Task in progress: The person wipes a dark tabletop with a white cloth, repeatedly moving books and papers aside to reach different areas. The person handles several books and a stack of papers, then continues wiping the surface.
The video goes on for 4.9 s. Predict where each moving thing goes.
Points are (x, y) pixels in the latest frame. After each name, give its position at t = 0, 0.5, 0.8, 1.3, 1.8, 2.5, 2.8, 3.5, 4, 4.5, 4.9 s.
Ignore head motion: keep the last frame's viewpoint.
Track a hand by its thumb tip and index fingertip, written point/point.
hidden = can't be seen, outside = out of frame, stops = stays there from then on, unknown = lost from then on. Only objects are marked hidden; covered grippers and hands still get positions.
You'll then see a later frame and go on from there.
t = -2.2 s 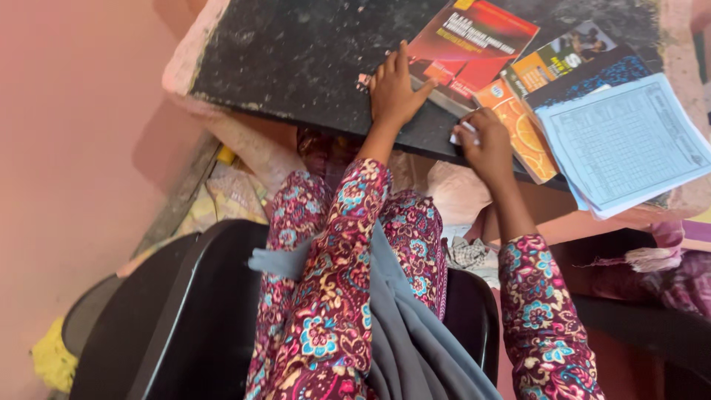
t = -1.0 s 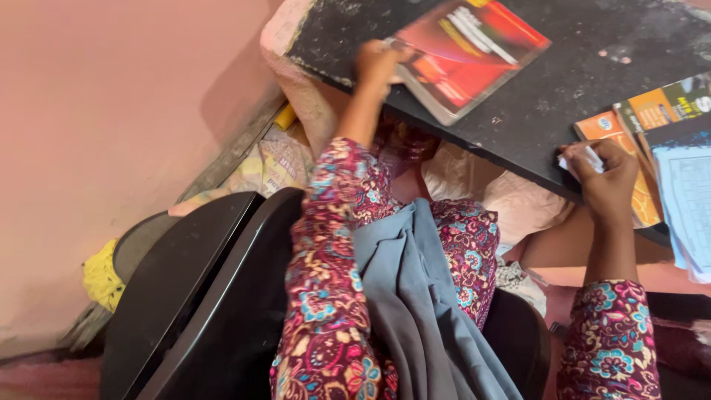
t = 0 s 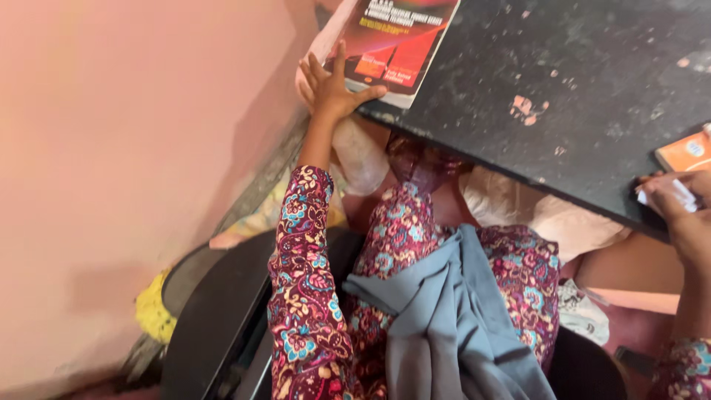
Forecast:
red textbook: (398, 39) (413, 18) (414, 5) outside outside stops
orange-patterned notebook: (689, 152) (689, 152) (689, 152) (689, 152) (689, 152) (689, 152) (689, 152) (700, 179) (705, 166) outside (710, 137)
small white cloth: (669, 196) (655, 206) (670, 200) (672, 180) (688, 199) (710, 228) outside (681, 255) (654, 253) (650, 256) (647, 252)
left hand: (385, 96)/(339, 40) (401, 65)/(356, 15) (404, 53)/(361, 8) (408, 47)/(385, 11) (455, 90)/(435, 60) (675, 157)/(665, 136) (679, 168)/(668, 137) (667, 170)/(660, 128) (708, 140)/(676, 99) outside outside
right hand: (655, 189)/(659, 197) (652, 184)/(657, 179) (650, 192)/(651, 195) (651, 177)/(659, 174) (632, 182)/(636, 162) (662, 187)/(669, 189) outside (705, 246)/outside (671, 242)/outside (663, 242)/outside (654, 236)/(710, 200)

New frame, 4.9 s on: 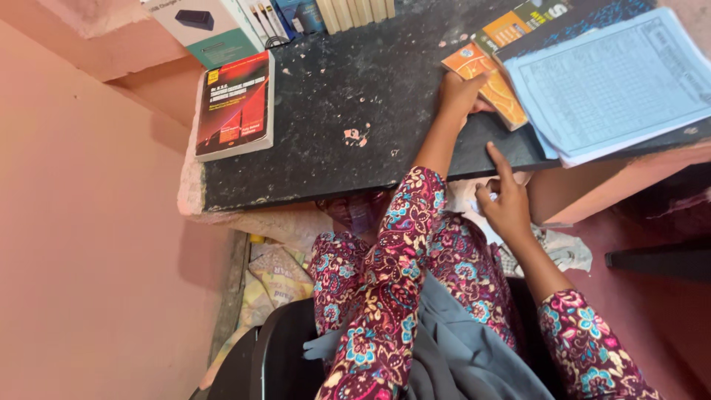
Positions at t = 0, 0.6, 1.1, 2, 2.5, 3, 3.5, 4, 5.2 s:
orange-patterned notebook: (491, 83) (403, 85) (354, 153) (240, 123) (239, 121) (226, 114) stops
orange and green SSC book: (522, 24) (522, 24) (522, 24) (522, 24) (522, 24) (522, 24) (522, 24) (484, 60) (230, 178)
small white cloth: (485, 200) (479, 203) (470, 215) (480, 215) (468, 217) hidden hidden hidden (450, 219)
left hand: (491, 69)/(485, 71) (353, 84)/(345, 75) (326, 219)/(331, 210) (222, 172)/(231, 170) (222, 166)/(233, 170) (231, 173)/(241, 181) (452, 108)/(416, 68) (444, 85)/(431, 76) (280, 204)/(284, 193)
right hand: (483, 185)/(494, 140) (480, 192)/(485, 150) (467, 199)/(473, 160) (480, 201)/(492, 173) (468, 201)/(480, 166) (457, 201)/(479, 154) (455, 201)/(478, 151) (458, 204)/(473, 150) (445, 207)/(448, 156)

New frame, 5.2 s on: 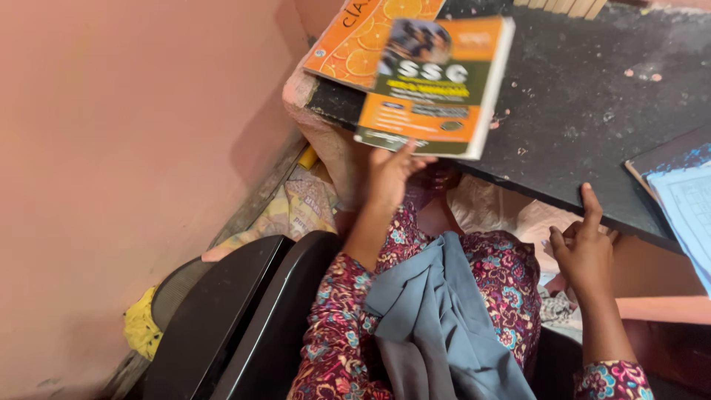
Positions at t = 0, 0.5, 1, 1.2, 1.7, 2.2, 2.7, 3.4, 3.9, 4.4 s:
orange and green SSC book: (435, 87) (352, 65) (377, 37) (368, 43) (380, 38) (369, 35) (374, 36) (380, 33) (360, 28) (374, 26)
left hand: (412, 142)/(415, 134) (336, 99)/(337, 108) (339, 75)/(326, 79) (356, 79)/(323, 56) (397, 83)/(375, 64) (387, 59)/(391, 58) (416, 81)/(412, 52) (394, 108)/(395, 65) (375, 72)/(376, 53) (348, 73)/(379, 49)
right hand: (552, 233)/(594, 188) (550, 236)/(592, 194) (549, 234)/(591, 192) (551, 233)/(591, 191) (553, 238)/(598, 201) (555, 235)/(591, 196) (550, 236)/(585, 193) (552, 237)/(588, 197) (548, 231)/(577, 180) (559, 234)/(589, 188)

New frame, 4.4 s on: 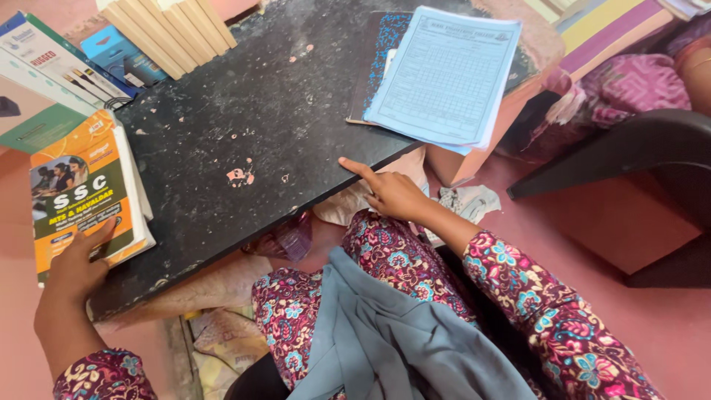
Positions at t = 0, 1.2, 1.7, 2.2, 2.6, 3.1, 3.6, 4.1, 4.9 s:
orange and green SSC book: (87, 202) (83, 189) (87, 186) stops
blue and black practical notebook: (381, 61) (381, 61) (381, 61) (381, 61) (381, 61) (376, 65) (371, 72) (351, 140) (311, 173)
stack of light blue papers: (444, 78) (444, 78) (444, 78) (444, 78) (446, 66) (443, 70) (435, 83) (429, 92) hidden
small white cloth: hidden hidden hidden hidden (467, 106) (468, 110) (472, 117) (482, 115) (438, 155)
left hand: (107, 263)/(108, 220) (174, 212)/(167, 189) (413, 130)/(372, 84) (411, 132)/(372, 78) (380, 120)/(350, 87) (363, 115)/(351, 95) (362, 113)/(339, 89) (311, 182)/(291, 162) (311, 215)/(314, 210)
right hand: (370, 196)/(345, 155) (368, 186)/(356, 153) (364, 188)/(366, 163) (364, 181)/(365, 175) (476, 89)/(496, 79) (469, 89)/(466, 87) (463, 97)/(459, 93) (464, 97)/(461, 96) (417, 157)/(417, 157)

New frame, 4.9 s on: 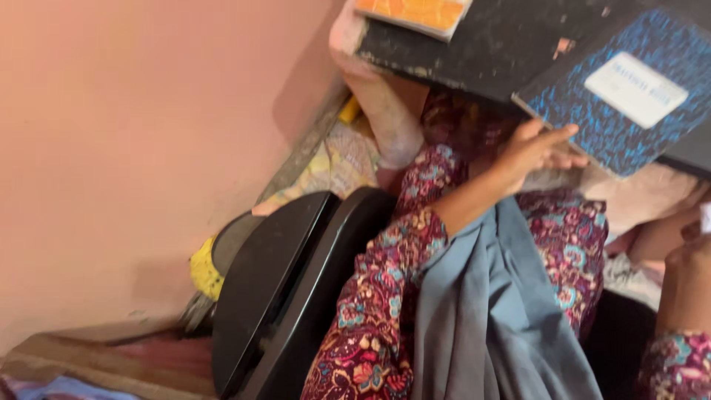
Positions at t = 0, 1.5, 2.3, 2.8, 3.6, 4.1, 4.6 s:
blue and black practical notebook: (622, 94) outside outside outside stops
white printed booklet: hidden hidden hidden hidden outside outside (706, 98)
small white cloth: (704, 217) (649, 208) (638, 211) outside outside outside outside
left hand: (569, 127)/(568, 128) outside outside (527, 118)/(539, 100) (535, 170)/(543, 171) (579, 131)/(588, 149) (658, 147)/(654, 157)
right hand: (680, 196)/(678, 195) (665, 188)/(659, 194) (661, 191)/(655, 192) outside outside outside outside

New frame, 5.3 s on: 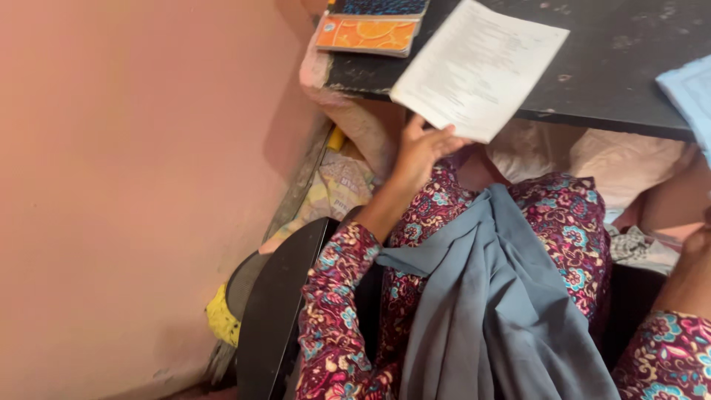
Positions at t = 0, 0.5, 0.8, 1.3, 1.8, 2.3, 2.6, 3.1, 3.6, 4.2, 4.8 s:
stack of light blue papers: (689, 98) (666, 88) (671, 99) (666, 95) (634, 87) (442, 65) outside outside outside (359, 2) hidden
white printed booklet: (480, 70) (347, 6) outside outside outside outside hidden hidden hidden hidden hidden
small white cloth: outside outside (698, 204) (701, 207) (622, 193) (578, 134) (602, 96) (600, 94) (595, 97) (601, 140) (501, 205)
left hand: (454, 121)/(447, 101) (362, 16)/(360, 8) (376, 19)/(375, 16) (376, 9)/(382, 9) (443, 167)/(453, 157) (397, 117)/(393, 102) (339, 18)/(339, 13) outside (359, 13)/(331, 4) (460, 215)/(458, 190) (494, 218)/(503, 200)
right hand: (710, 184)/(705, 184) (689, 189)/(685, 188) (687, 190)/(684, 187) (687, 196)/(686, 192) (610, 177)/(609, 166) (591, 116)/(596, 102) (629, 79)/(634, 76) (627, 80)/(628, 79) (620, 65)/(630, 65) (658, 103)/(647, 76) (530, 178)/(514, 162)

